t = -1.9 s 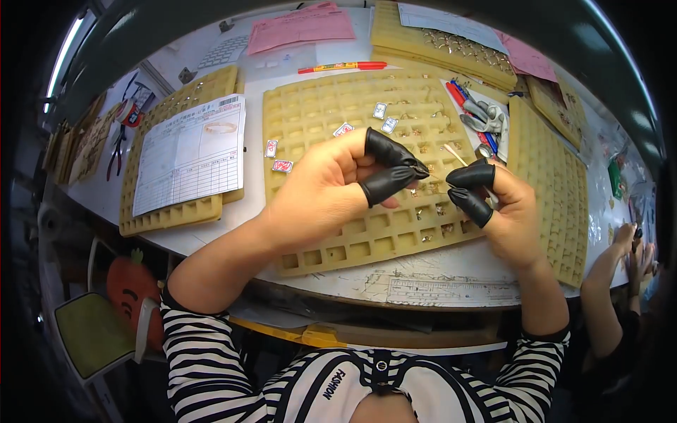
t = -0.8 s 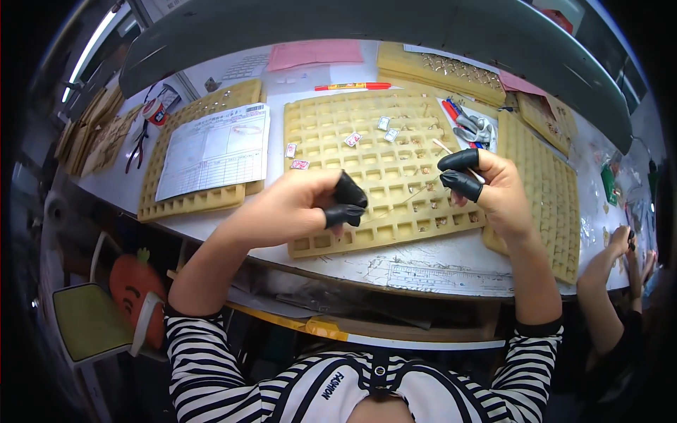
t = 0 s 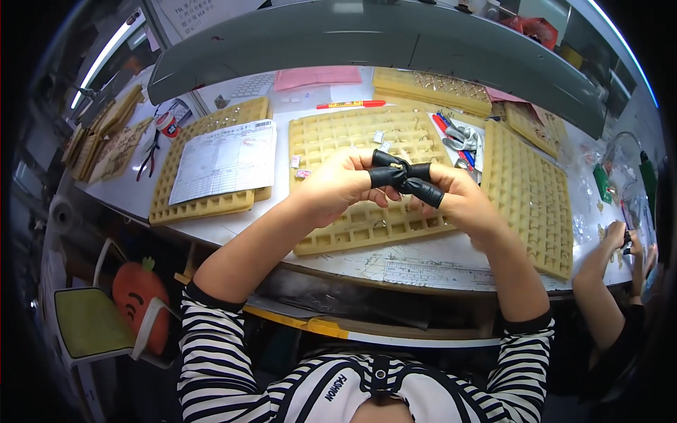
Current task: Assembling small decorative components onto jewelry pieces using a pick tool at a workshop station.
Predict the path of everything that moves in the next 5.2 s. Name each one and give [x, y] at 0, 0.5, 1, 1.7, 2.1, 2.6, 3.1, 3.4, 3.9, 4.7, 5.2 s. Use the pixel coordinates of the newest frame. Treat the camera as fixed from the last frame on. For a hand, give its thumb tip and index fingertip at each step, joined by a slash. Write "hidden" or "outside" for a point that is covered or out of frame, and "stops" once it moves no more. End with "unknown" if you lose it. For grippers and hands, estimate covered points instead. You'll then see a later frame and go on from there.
cotton swab pick: [429, 167] [424, 170] [465, 151] [495, 147] [481, 162] [486, 164] [488, 165] [511, 145] [580, 186] hidden hidden
thin gold chain: [399, 171] [383, 194] [381, 225] [472, 194] [450, 184] [447, 204] [448, 199] [448, 196] [509, 198] [539, 155] [533, 170]
left hand: [396, 174]/[404, 174] [338, 166]/[351, 165] [316, 185]/[326, 181] [358, 208]/[363, 188] [416, 192]/[441, 184] [414, 226]/[438, 221] [427, 223]/[429, 222] [410, 228]/[412, 228] [434, 205]/[440, 208] [530, 133]/[534, 134] [522, 157]/[524, 155]
right hand: [414, 191]/[407, 184] [419, 189]/[415, 184] [458, 165]/[454, 155] [488, 166]/[481, 154] [465, 180]/[457, 166] [465, 182]/[461, 165] [468, 183]/[462, 167] [499, 166]/[497, 153] [573, 199]/[570, 183] [549, 180]/[548, 169] [546, 183]/[544, 172]

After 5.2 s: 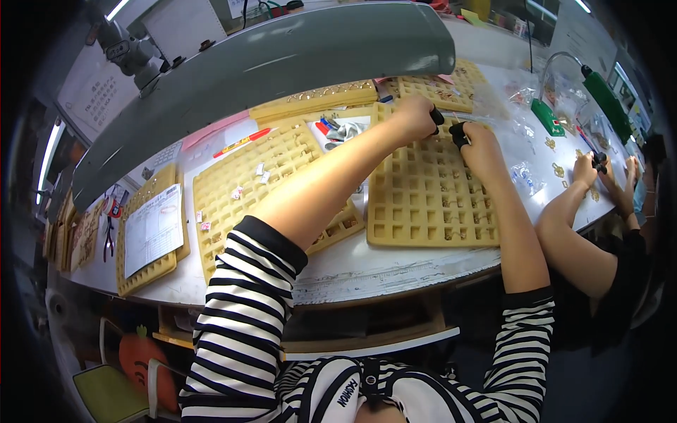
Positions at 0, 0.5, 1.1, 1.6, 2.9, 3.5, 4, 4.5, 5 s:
cotton swab pick: hidden hidden [328, 158] [293, 177] [291, 182] [298, 180] [298, 181] [292, 190] [295, 188]
thin gold chain: hidden hidden hidden [230, 239] [279, 211] [284, 208] [287, 199] [280, 209] [283, 210]
left hand: [427, 127]/[430, 124] [252, 172]/[259, 164] [216, 252]/[218, 247] [216, 245]/[222, 237] [268, 219]/[276, 224] [266, 220]/[277, 225] [273, 224]/[285, 207] [269, 220]/[276, 217] [270, 216]/[278, 210]
right hand: [465, 143]/[460, 132] [483, 133]/[471, 117] [349, 182]/[352, 180] [322, 202]/[302, 192] [296, 209]/[285, 197] [299, 195]/[291, 190] [299, 195]/[292, 190] [293, 210]/[284, 203] [295, 208]/[287, 200]

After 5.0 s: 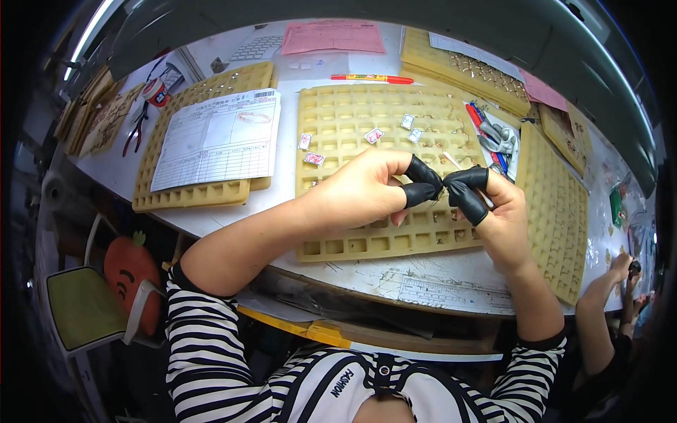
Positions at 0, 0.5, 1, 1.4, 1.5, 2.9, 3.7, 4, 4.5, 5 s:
cotton swab pick: [465, 176] [463, 175] [509, 152] [547, 128] [562, 127] [449, 185] [464, 179] [464, 180] [471, 175] [474, 175]
thin gold chain: [442, 194] [443, 192] [463, 180] [487, 167] [494, 167] [431, 206] [440, 201] [438, 203] [435, 203] [442, 199]
left hand: [428, 195]/[434, 190] [429, 204]/[432, 197] [425, 207]/[434, 200] [422, 207]/[427, 201] [421, 207]/[425, 200] [421, 211]/[429, 190] [425, 206]/[434, 211] [428, 207]/[432, 209] [426, 213]/[431, 211] [425, 201]/[432, 211]
right hand: [455, 197]/[449, 184] [455, 196]/[448, 185] [500, 166]/[494, 155] [547, 147]/[540, 134] [563, 148]/[557, 133] [444, 217]/[434, 205] [455, 211]/[448, 195] [456, 212]/[447, 193] [461, 207]/[455, 191] [463, 206]/[457, 190]

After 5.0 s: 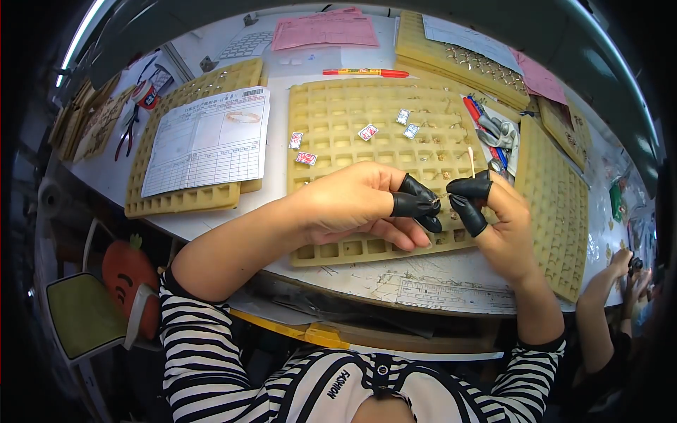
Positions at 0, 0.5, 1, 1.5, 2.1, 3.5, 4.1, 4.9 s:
cotton swab pick: [474, 172] [466, 180] [457, 184] [457, 184] [451, 187] [445, 205] [443, 208] [448, 206]
left hand: [422, 202]/[430, 211] [421, 204]/[430, 190] [428, 221]/[435, 183] [418, 214]/[428, 197] [430, 222]/[434, 208] [425, 201]/[427, 208] [423, 205]/[427, 209] [426, 206]/[429, 207]
right hand: [462, 205]/[456, 189] [456, 211]/[452, 200] [451, 214]/[444, 203] [455, 207]/[447, 200] [447, 215]/[439, 205] [464, 218]/[454, 198] stops

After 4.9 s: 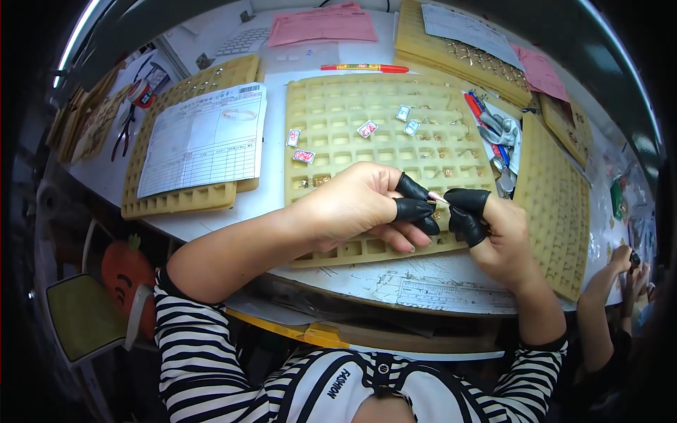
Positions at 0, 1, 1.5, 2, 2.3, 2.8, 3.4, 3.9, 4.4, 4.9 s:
cotton swab pick: [450, 204] [448, 178] [460, 199] [461, 192] [467, 188] [461, 193] [454, 200] [450, 197] [448, 200] hidden
thin gold chain: [433, 203] [432, 201] [435, 208] [440, 208] [444, 204] [444, 194] [440, 201] [437, 199] stops
right hand: [463, 219]/[455, 200] [455, 216]/[438, 187] [452, 219]/[448, 204] [455, 217]/[450, 202] [459, 211]/[454, 197] [475, 203]/[467, 170] [467, 216]/[460, 197] [465, 214]/[459, 196] [463, 217]/[456, 199] [452, 223]/[432, 198]

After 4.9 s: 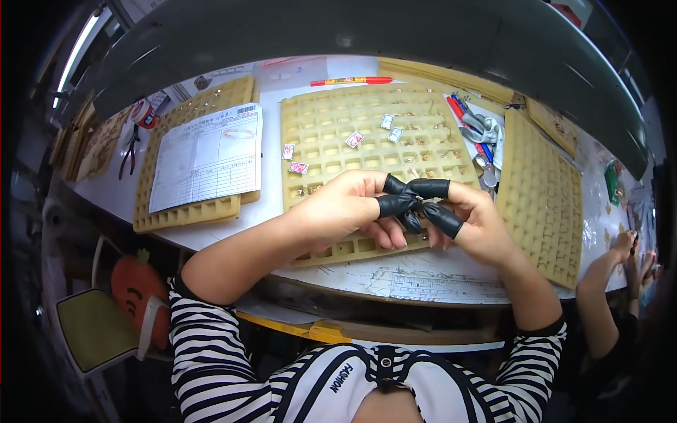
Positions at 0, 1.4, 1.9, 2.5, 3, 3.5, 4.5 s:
cotton swab pick: hidden [429, 184] [441, 179] [444, 183] stops
left hand: [402, 203]/[409, 210] [365, 289]/[380, 276] [411, 211]/[414, 213] [400, 208]/[412, 208] [400, 211]/[411, 204] [398, 213]/[405, 203] [399, 212]/[405, 203]
right hand: [437, 218]/[416, 196] [431, 206]/[423, 196] [439, 207]/[432, 190] [442, 207]/[438, 195] stops

